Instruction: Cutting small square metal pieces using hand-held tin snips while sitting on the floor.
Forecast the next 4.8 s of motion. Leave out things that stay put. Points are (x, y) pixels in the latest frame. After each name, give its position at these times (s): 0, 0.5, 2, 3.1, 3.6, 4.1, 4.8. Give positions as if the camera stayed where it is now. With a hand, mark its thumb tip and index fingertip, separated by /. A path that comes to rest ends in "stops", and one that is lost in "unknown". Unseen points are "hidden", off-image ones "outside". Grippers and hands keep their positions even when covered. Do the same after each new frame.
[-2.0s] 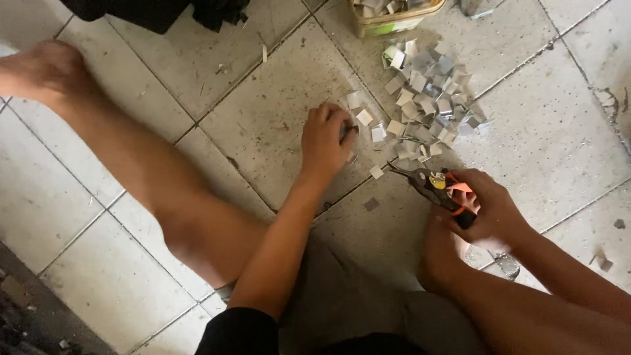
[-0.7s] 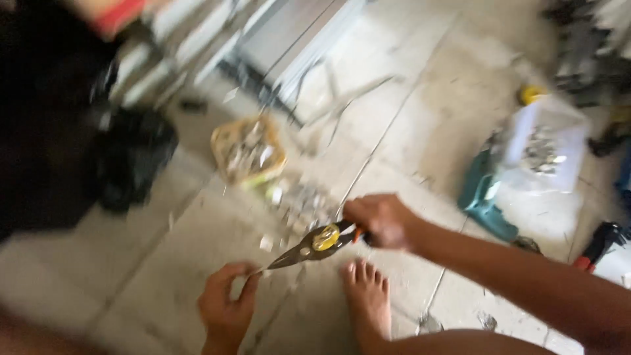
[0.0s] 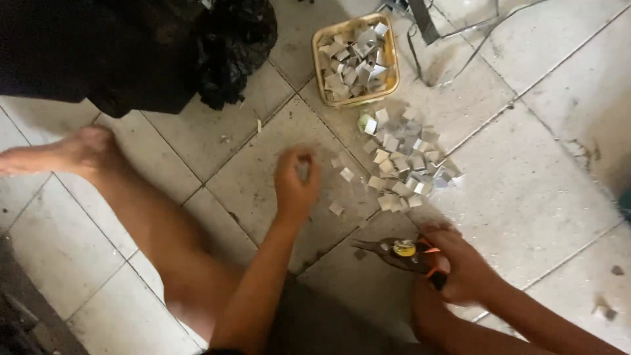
tin snips with black and orange handles: (404, 252) (417, 230) (433, 209) (431, 198) (418, 190) (406, 224) (433, 213)
left hand: (315, 162)/(313, 151) (339, 180)/(342, 168) (343, 81)/(330, 61) (362, 203)/(350, 168) (346, 199)/(334, 166) (357, 66)/(357, 42) (339, 211)/(335, 195)
right hand: (429, 274)/(421, 237) (434, 260)/(428, 217) (442, 248)/(445, 217) (456, 228)/(460, 179) (475, 200)/(460, 181) (424, 250)/(416, 217) (429, 243)/(421, 223)

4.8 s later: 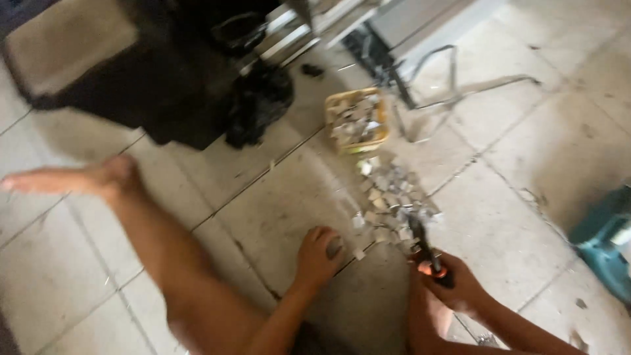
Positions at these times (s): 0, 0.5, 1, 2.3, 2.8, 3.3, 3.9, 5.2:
tin snips with black and orange handles: (424, 251) (410, 244) (409, 235) (405, 230) (403, 270) (414, 265) (416, 242) (408, 280)
small square metal piece: (359, 254) (359, 254) (359, 254) (359, 254) (359, 254) (359, 249) (360, 242) hidden
left hand: (342, 251)/(338, 236) (339, 238)/(334, 221) (339, 232)/(342, 223) (333, 234)/(322, 231) (349, 165)/(342, 154) (349, 256)/(349, 250) (357, 246)/(350, 223) (338, 178)/(336, 167)
right hand: (424, 279)/(415, 261) (417, 270)/(414, 243) (428, 266)/(426, 229) (438, 242)/(430, 216) (434, 293)/(421, 260) (438, 297)/(435, 267) (446, 270)/(435, 227) (441, 298)/(431, 267)

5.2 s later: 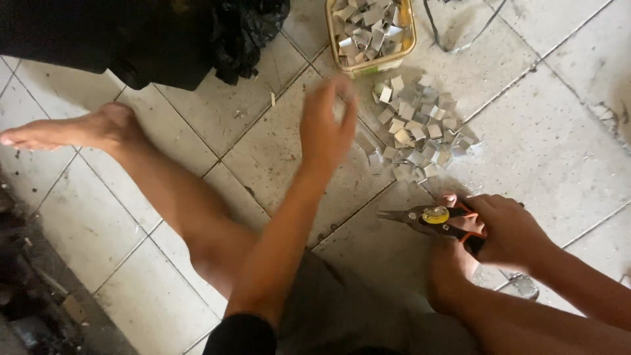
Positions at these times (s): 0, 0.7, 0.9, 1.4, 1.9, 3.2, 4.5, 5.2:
tin snips with black and orange handles: (434, 219) (439, 203) (441, 202) (448, 182) (431, 210) (438, 193) (444, 180) (436, 210)
small square metal piece: hidden (382, 206) (374, 199) (379, 188) hidden hidden hidden hidden
small square metal piece: hidden hidden hidden hidden hidden (367, 162) (371, 185) hidden
left hand: (353, 103)/(350, 87) (379, 212)/(373, 188) (374, 203)/(361, 179) (376, 196)/(359, 173) (358, 53)/(357, 28) (365, 169)/(365, 164) (370, 190)/(362, 176) (367, 106)/(367, 96)
right hand: (470, 240)/(463, 206) (471, 234)/(466, 196) (477, 230)/(467, 188) (484, 187)/(483, 163) (448, 229)/(448, 198) (452, 226)/(456, 177) (492, 179)/(494, 168) (476, 223)/(472, 187)

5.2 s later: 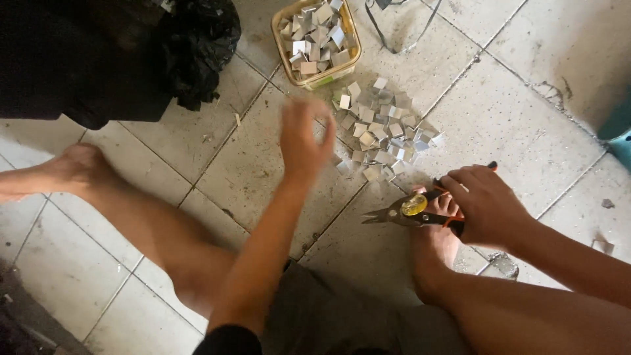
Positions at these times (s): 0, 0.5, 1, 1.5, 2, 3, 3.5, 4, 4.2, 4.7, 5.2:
tin snips with black and orange handles: (413, 209) (419, 179) (417, 178) (420, 177) (426, 174) (411, 215) (411, 212) (411, 209) (421, 208) (511, 142) (427, 174)
small square metal piece: hidden hidden hidden hidden hidden hidden hidden hidden (348, 171) (337, 200) (338, 201)
left hand: (330, 120)/(327, 110) (345, 182)/(348, 173) (349, 193)/(338, 161) (351, 197)/(337, 168) (350, 194)/(332, 167) (352, 135)/(350, 133) (358, 131)/(349, 128) (336, 123)/(339, 120) (342, 168)/(347, 164) (344, 204)/(327, 180) (340, 204)/(322, 178)
right hand: (451, 216)/(442, 182) (453, 201)/(451, 156) (457, 202)/(442, 156) (459, 180)/(444, 144) (466, 160)/(467, 156) (427, 247)/(429, 203) (428, 246)/(430, 202) (423, 241)/(426, 199) (434, 240)/(435, 195) (459, 195)/(467, 198) (472, 184)/(445, 134)

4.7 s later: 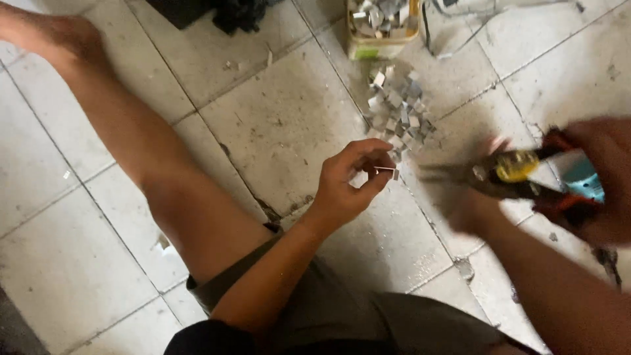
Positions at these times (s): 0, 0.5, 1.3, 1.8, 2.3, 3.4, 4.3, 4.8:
tin snips with black and orange handles: (513, 172) (444, 177) (425, 177) (426, 175) (441, 161) (430, 169) (434, 156) (428, 166)
small square metal piece: hidden hidden hidden hidden (383, 156) (380, 170) hidden hidden
left hand: (389, 178)/(388, 148) (376, 179)/(373, 147) (387, 42)/(382, 35) (364, 119)/(367, 116) (386, 166)/(389, 131) (383, 177)/(387, 139) (362, 89)/(361, 73) (359, 132)/(361, 128)
right hand: (455, 206)/(459, 211) (479, 197)/(474, 145) (461, 203)/(452, 176) (468, 197)/(461, 175) (466, 193)/(463, 145) (468, 193)/(452, 139) (472, 181)/(465, 147) (464, 187)/(461, 157)

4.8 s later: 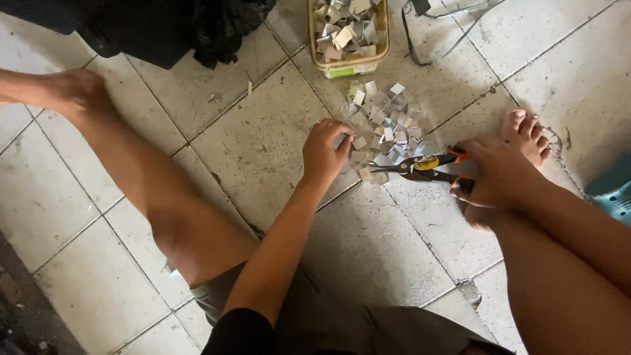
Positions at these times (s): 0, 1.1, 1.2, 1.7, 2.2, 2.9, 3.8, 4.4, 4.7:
small square metal piece: hidden hidden hidden hidden hidden (341, 173) (356, 179) (331, 113) hidden
left hand: (349, 138)/(350, 135) (365, 174)/(364, 160) (363, 173)/(362, 160) (360, 176)/(358, 166) (340, 67)/(327, 25) (342, 177)/(338, 168) (356, 184)/(346, 181) (344, 115)/(338, 112) (341, 53)/(338, 36)
right hand: (463, 189)/(459, 157) (455, 199)/(448, 147) (457, 196)/(449, 146) (471, 178)/(460, 151) (461, 186)/(460, 150) (466, 187)/(460, 152) (461, 197)/(442, 152) (454, 191)/(456, 156) (448, 199)/(454, 157)

